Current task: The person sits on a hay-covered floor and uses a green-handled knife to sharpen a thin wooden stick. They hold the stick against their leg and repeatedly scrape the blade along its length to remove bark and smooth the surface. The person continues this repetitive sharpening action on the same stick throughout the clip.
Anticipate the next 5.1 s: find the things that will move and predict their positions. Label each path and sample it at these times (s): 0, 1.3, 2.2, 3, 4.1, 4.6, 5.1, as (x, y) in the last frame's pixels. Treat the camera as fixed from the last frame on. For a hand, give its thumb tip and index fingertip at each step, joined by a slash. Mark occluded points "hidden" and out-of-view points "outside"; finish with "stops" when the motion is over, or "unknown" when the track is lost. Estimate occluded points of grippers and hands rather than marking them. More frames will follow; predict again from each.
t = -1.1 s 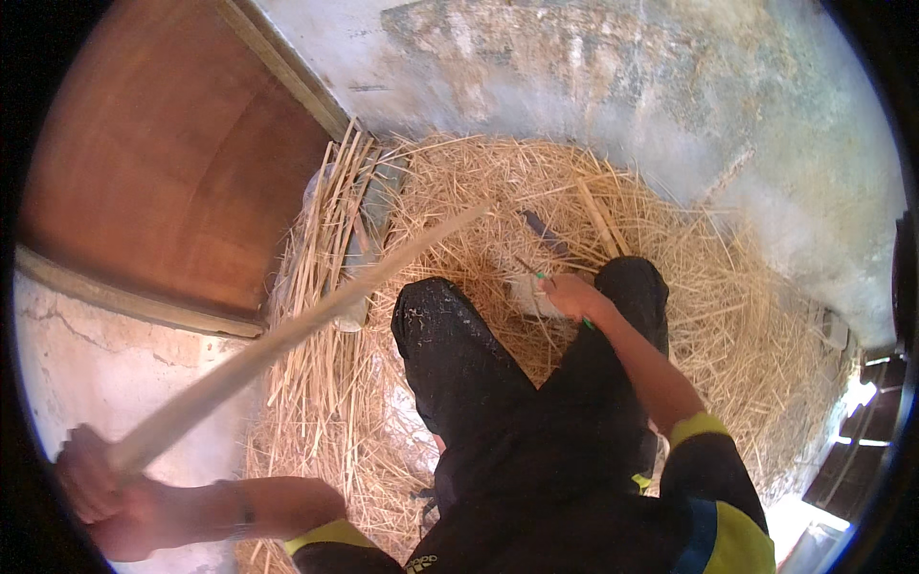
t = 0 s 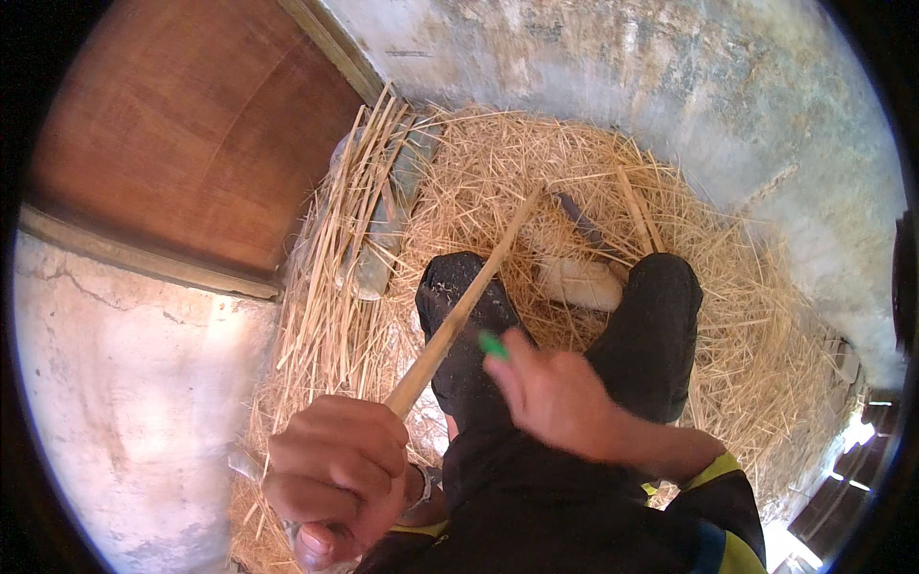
long flat bamboo stick: (457, 319) (458, 321) (424, 320) (422, 317) (391, 314) (414, 328) (396, 316)
green-handled knife: (488, 342) (509, 322) (477, 339) (482, 319) (462, 326) (431, 402) (428, 368)
left hand: (312, 551)/(354, 515) (333, 543)/(359, 503) (328, 498)/(349, 420) (319, 489)/(361, 433) (276, 502)/(315, 415) (289, 497)/(345, 461) (268, 458)/(324, 429)
right hand: (491, 365)/(511, 353) (501, 358)/(526, 347) (481, 374)/(507, 360) (475, 381)/(501, 368) (466, 363)/(494, 347) (443, 418)/(474, 400) (442, 394)/(464, 377)

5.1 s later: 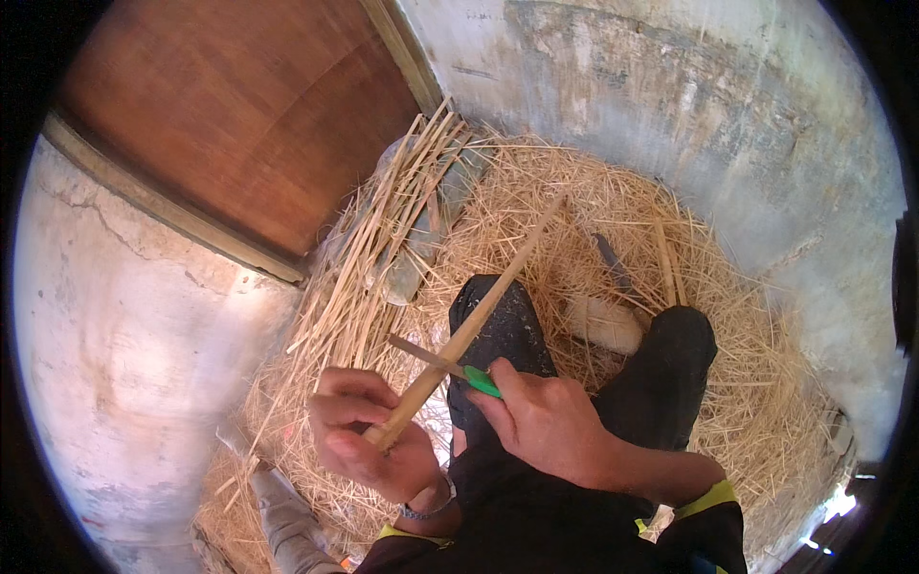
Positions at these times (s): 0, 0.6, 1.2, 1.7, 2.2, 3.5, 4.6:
long flat bamboo stick: (477, 320) (478, 323) (481, 328) (494, 329) (495, 330) (511, 319) (484, 318)
green-handled knife: (472, 376) (514, 349) (502, 368) (504, 390) (480, 406) (511, 346) (537, 306)
left hand: (322, 435)/(378, 415) (318, 425)/(378, 429) (313, 424)/(383, 426) (354, 439)/(409, 444) (331, 424)/(403, 434) (355, 400)/(410, 421) (313, 393)/(368, 419)
right hand: (480, 402)/(505, 390) (509, 375)/(532, 370) (492, 401)/(517, 389) (503, 428)/(534, 411) (493, 424)/(522, 410) (514, 371)/(539, 362) (531, 321)/(549, 320)

